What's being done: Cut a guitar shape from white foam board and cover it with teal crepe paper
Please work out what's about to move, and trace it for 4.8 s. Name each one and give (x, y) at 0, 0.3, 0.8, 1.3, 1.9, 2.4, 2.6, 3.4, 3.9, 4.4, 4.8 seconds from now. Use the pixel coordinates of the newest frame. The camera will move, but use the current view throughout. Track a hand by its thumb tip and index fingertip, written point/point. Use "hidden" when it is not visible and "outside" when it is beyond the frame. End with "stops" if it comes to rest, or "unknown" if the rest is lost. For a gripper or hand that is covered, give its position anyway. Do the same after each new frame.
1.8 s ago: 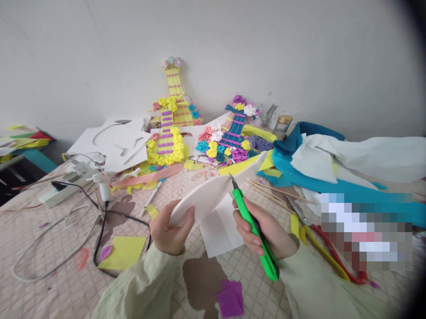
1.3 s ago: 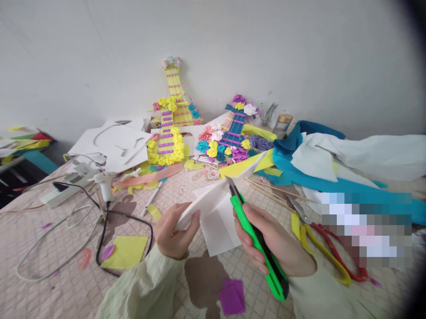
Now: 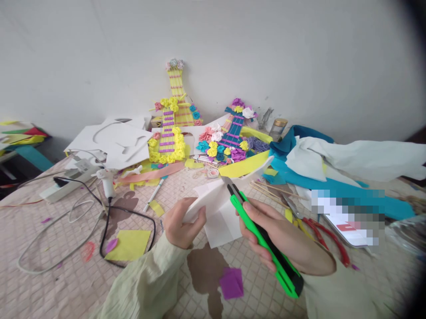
right hand: (242, 204)/(245, 222) (241, 206)/(243, 224) (241, 207)/(241, 222) (238, 206)/(240, 221) (238, 205)/(244, 225) (233, 206)/(243, 224) (234, 213)/(244, 232) (234, 210)/(244, 230) (232, 214)/(243, 231) (235, 215)/(248, 233) (231, 216)/(243, 234)

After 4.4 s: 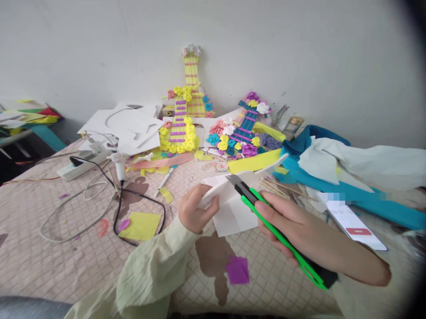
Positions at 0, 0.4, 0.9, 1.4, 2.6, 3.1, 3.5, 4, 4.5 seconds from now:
white foam board guitar cutout: (229, 188) (228, 188) (229, 187) (229, 186) (232, 203) (247, 214) (252, 219) (251, 216) (244, 212)
green and black utility knife: (281, 233) (276, 233) (276, 239) (273, 241) hidden hidden hidden (351, 312) (341, 308)
left hand: (216, 198)/(215, 193) (216, 198)/(215, 193) (217, 199)/(216, 194) (216, 199)/(216, 195) (213, 228)/(218, 219) (220, 243)/(239, 234) (222, 251)/(246, 238) (220, 243)/(241, 227) (211, 240)/(232, 225)
right hand: (254, 205)/(264, 224) (250, 206)/(258, 225) (248, 209)/(258, 229) (245, 212)/(251, 231) unknown

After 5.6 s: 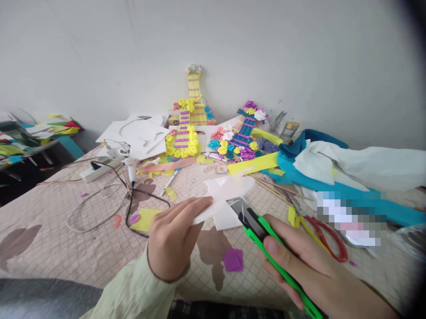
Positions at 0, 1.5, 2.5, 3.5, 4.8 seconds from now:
white foam board guitar cutout: (225, 193) (229, 201) (232, 203) (236, 198) (211, 173)
green and black utility knife: (278, 259) (274, 266) (256, 258) (268, 267) (291, 240)
left hand: (200, 216)/(211, 203) (205, 218)/(216, 207) (210, 222)/(221, 212) (210, 218)/(227, 208) (183, 189)/(175, 184)
right hand: (256, 239)/(263, 261) (262, 252)/(257, 265) (247, 260)/(244, 267) (258, 265)/(254, 271) (280, 234)/(273, 230)

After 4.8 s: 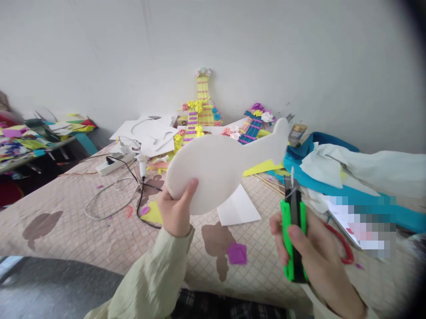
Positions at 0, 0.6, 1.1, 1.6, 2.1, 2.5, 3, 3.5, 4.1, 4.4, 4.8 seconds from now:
white foam board guitar cutout: (220, 168) (263, 170) (249, 178) (239, 184) (243, 171) (239, 166) (227, 170) (222, 168) stops
green and black utility knife: (294, 230) (293, 195) (286, 181) (271, 184) (272, 184) (264, 185) (235, 182) (244, 186) (246, 188) (249, 187) (250, 187)
left hand: (194, 182)/(186, 177) (218, 196)/(205, 172) (205, 159)/(214, 166) (215, 173)/(222, 171) (217, 180)/(214, 176) (212, 182)/(208, 175) (205, 176)/(200, 173) (202, 176)/(199, 175) stops
right hand: (283, 224)/(277, 223) (272, 191)/(285, 187) (269, 182)/(278, 181) (257, 185)/(265, 182) (259, 181)/(265, 178) (255, 180)/(261, 180) (227, 165)/(227, 175) (232, 167)/(234, 180) (232, 168)/(233, 180) stops

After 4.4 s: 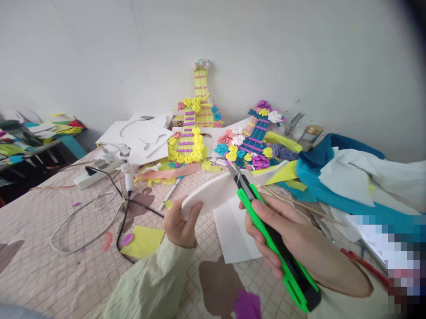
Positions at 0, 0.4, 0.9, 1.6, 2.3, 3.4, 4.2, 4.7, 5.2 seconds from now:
white foam board guitar cutout: (225, 189) (225, 189) (226, 191) (226, 193) (224, 194) (223, 187) (221, 185) (246, 208) (250, 245)
green and black utility knife: (274, 241) (277, 244) (277, 245) (271, 247) (266, 250) (282, 212) (288, 203) (291, 219) (290, 225)
left hand: (198, 204)/(193, 199) (198, 205)/(194, 200) (200, 206)/(196, 201) (201, 206)/(197, 201) (201, 208)/(199, 202) (193, 201)/(187, 194) (190, 198)/(183, 194) (205, 222)/(199, 208) (186, 229)/(186, 208)
right hand: (249, 202)/(247, 217) (250, 204)/(250, 221) (246, 205)/(246, 220) (244, 210)/(248, 230) (243, 221)/(242, 238) (269, 198)/(271, 212) (279, 204)/(278, 188) (278, 203)/(273, 199) (267, 220)/(267, 209)

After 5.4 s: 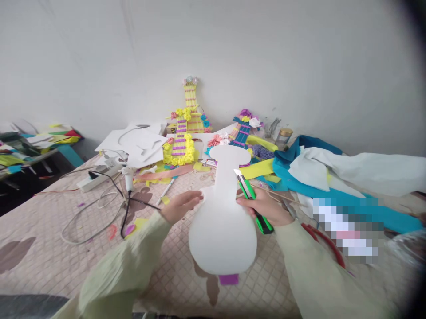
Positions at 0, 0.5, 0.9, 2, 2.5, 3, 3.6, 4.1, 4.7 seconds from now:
white foam board guitar cutout: (224, 220) (219, 231) (218, 228) (218, 228) (218, 228) (218, 228) (218, 228) (218, 228) (218, 246)
green and black utility knife: (254, 203) (252, 187) (239, 198) (246, 211) (242, 218) (258, 202) (254, 208) (250, 209) (248, 215)
left hand: (202, 199)/(204, 195) (213, 197)/(209, 189) (219, 190)/(215, 180) (168, 165)/(167, 161) (216, 180)/(216, 185) (187, 182)/(188, 182) (201, 191)/(202, 191) (203, 202)/(205, 202) (205, 201)/(206, 205)
right hand: (237, 199)/(238, 194) (246, 186)/(243, 178) (227, 193)/(223, 194) (232, 205)/(228, 206) (229, 215)/(224, 216) (246, 193)/(244, 193) (240, 200)/(241, 200) (237, 202)/(238, 203) (234, 206)/(234, 209)

